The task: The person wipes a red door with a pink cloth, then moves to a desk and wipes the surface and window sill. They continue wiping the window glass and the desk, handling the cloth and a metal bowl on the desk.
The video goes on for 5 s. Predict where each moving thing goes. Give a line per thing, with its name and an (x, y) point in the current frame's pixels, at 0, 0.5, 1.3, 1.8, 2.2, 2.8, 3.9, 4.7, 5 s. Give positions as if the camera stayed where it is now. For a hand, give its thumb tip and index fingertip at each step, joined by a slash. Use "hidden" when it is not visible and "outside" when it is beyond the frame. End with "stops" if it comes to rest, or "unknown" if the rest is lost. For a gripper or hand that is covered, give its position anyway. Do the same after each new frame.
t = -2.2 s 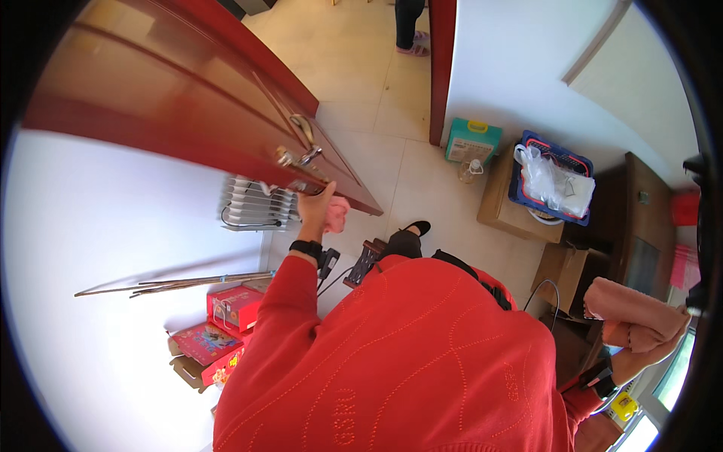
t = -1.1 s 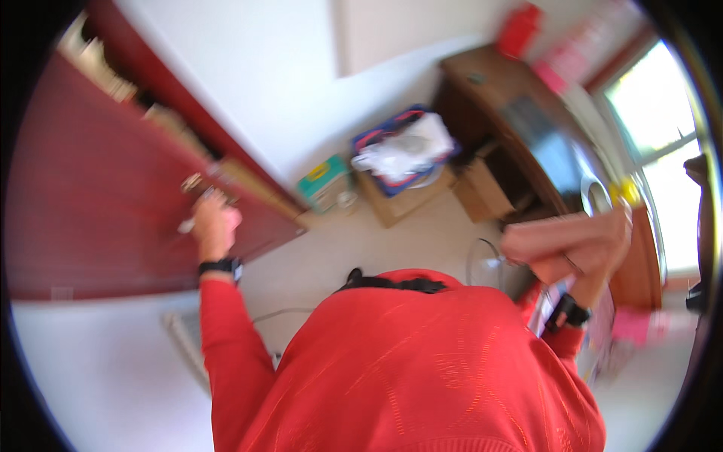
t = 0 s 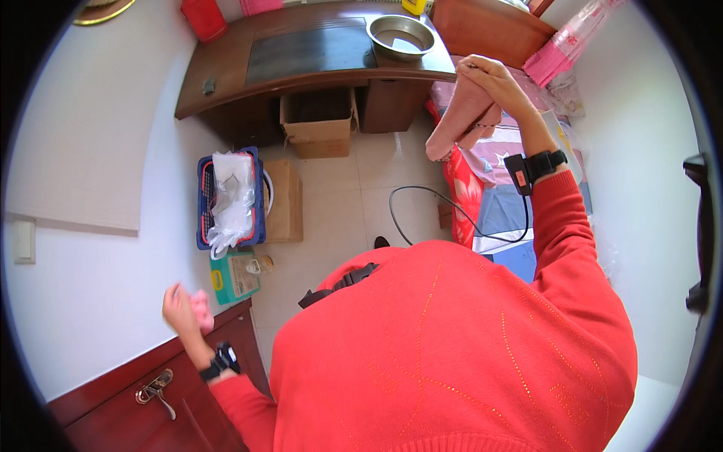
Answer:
bright pink cloth: (201, 312) (387, 136) (367, 95) (366, 79) (396, 73) (452, 44) (352, 55) (322, 66) (347, 76)
dusty pink cloth with dark stitched edge: (465, 115) (481, 93) (404, 54) (408, 63) (444, 52) (480, 31) (362, 19) (328, 38) (342, 42)
left hand: (181, 287)/(180, 283) (416, 121)/(411, 100) (375, 43)/(391, 53) (397, 53)/(403, 65) (413, 49)/(424, 58) (464, 29)/(465, 30) (349, 26)/(351, 29) (319, 42)/(319, 46) (354, 48)/(353, 60)
right hand: (466, 68)/(461, 70) (455, 68)/(444, 65) (435, 97)/(422, 93) (422, 90)/(414, 77) (453, 63)/(444, 61) (481, 51)/(463, 42) (456, 36)/(446, 31) (495, 91)/(493, 89) (502, 113)/(501, 111)

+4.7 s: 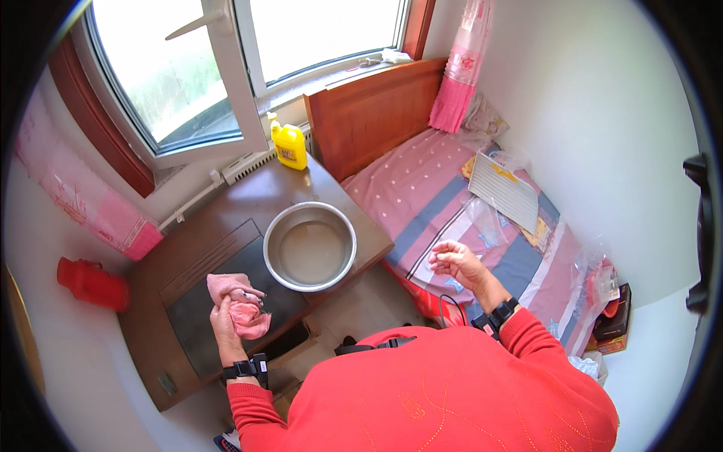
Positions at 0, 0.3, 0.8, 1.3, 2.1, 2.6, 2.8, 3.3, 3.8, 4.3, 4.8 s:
bright pink cloth: (249, 319) (280, 326) (316, 297) (293, 298) (301, 304) (468, 209) (491, 223) (566, 249) (559, 246) (467, 210) (334, 207)
dusty pink cloth with dark stitched edge: (232, 288) (247, 296) stops
round metal bowl: (310, 246) (310, 246) (306, 243) (281, 244) (267, 240) stops
left hand: (226, 294)/(229, 291) (265, 289)/(272, 296) (299, 276)/(310, 279) (276, 284)/(289, 283) (280, 273)/(303, 281) (475, 227)/(477, 198) (491, 236)/(496, 202) (348, 229)/(328, 228) (331, 213)/(308, 212) (343, 238)/(323, 227) (326, 273)/(307, 257)
right hand: (440, 256)/(435, 250) (454, 263)/(452, 259) (484, 270)/(481, 265) (495, 285)/(492, 280) (502, 292)/(500, 288) (478, 214)/(455, 210) (497, 220)/(479, 215) (583, 243)/(575, 232) (572, 242)/(563, 233) (473, 204)/(464, 204) (342, 219)/(337, 195)

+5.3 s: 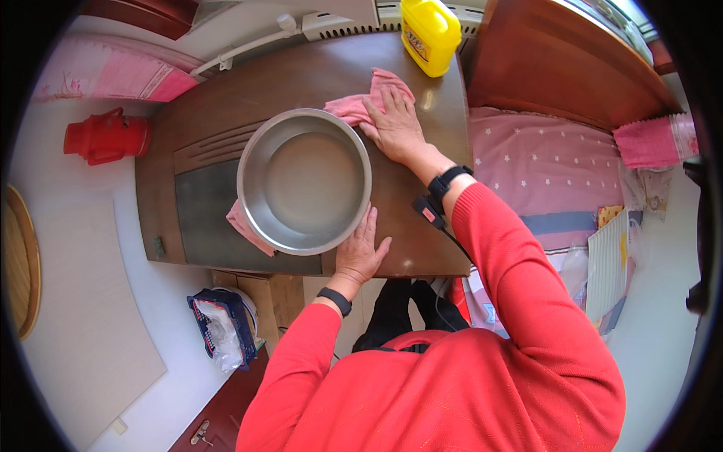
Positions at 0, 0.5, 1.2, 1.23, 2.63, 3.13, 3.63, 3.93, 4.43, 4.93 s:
bright pink cloth: (373, 99) (360, 95) (434, 140) (434, 128) (498, 213) (587, 273) (600, 252) (594, 207) (600, 183) (648, 150)
left hand: (388, 239)/(373, 208) (385, 237)/(376, 210) (369, 228)/(367, 209) (368, 228)/(366, 208) (372, 233)/(367, 211) (377, 227)/(369, 205) (374, 222)/(363, 202) (427, 176)/(403, 151) (425, 154)/(395, 135) (425, 152)/(395, 134)
right hand: (365, 124)/(367, 96) (372, 116)/(354, 105) (443, 164)/(435, 143) (443, 145)/(436, 124) (518, 209)/(506, 204) (590, 279)/(588, 272) (608, 256)/(605, 252) (600, 202)/(596, 198) (602, 186)/(598, 174) (656, 161)/(650, 141)

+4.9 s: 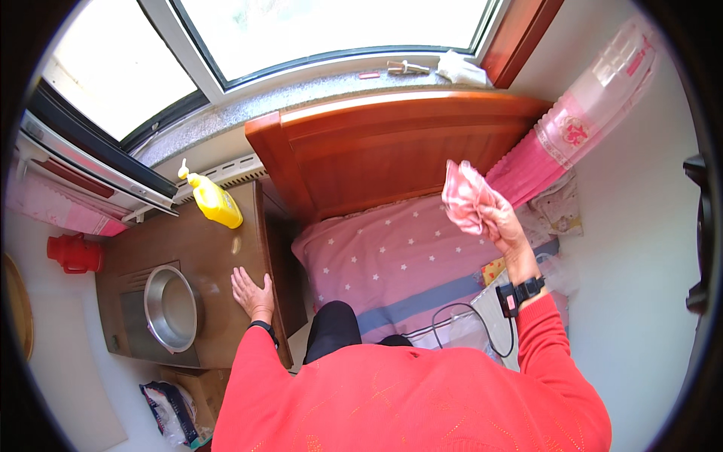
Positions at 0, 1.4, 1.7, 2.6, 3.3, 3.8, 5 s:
bright pink cloth: (467, 198) (418, 161) (407, 124) (400, 119) stops
left hand: (265, 276)/(238, 267) (273, 285)/(242, 271) (274, 289)/(243, 275) (261, 289)/(246, 277) (275, 288)/(243, 274) (277, 287)/(244, 273) (293, 231)/(284, 231)
right hand: (479, 205)/(471, 185) (434, 162)/(424, 150) (418, 129)/(409, 113) (404, 113)/(402, 107) stops

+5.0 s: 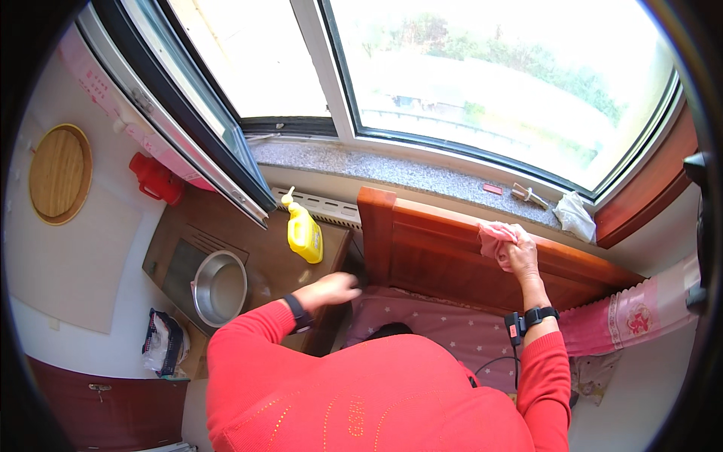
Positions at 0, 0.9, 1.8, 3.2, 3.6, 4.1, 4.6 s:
bright pink cloth: (497, 241) (482, 219) outside outside (413, 75) (396, 20) (481, 29)
left hand: (359, 294)/(352, 288) (489, 240)/(481, 201) outside outside (418, 85)/(440, 83) (401, 21)/(394, 0) (490, 45)/(501, 26)
right hand: (509, 238)/(507, 229) (490, 214)/(474, 227) (516, 225)/(514, 229) (511, 228)/(511, 231) stops

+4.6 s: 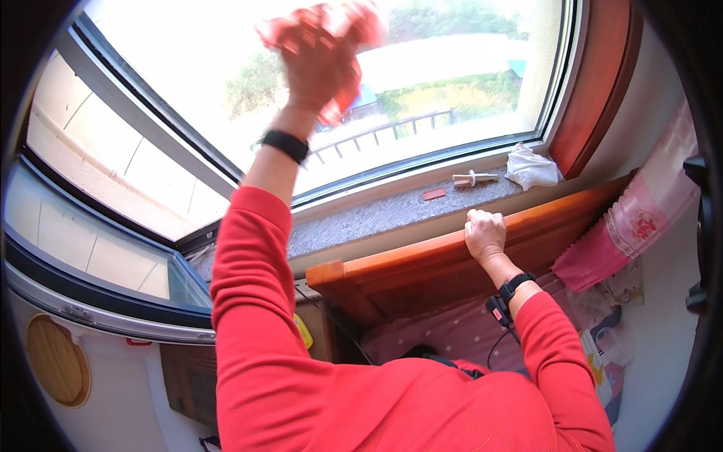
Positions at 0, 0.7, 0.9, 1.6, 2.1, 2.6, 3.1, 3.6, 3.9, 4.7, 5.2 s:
bright pink cloth: (333, 40) (174, 50) (167, 76) (221, 111) (370, 73) outside outside (426, 45) outside (453, 74) (480, 74)
left hand: (351, 51)/(351, 22) (192, 40)/(168, 40) (201, 71)/(172, 81) (246, 101)/(208, 88) (375, 57)/(384, 28) outside outside (413, 58)/(427, 38) outside (439, 75)/(456, 56) (465, 76)/(488, 64)

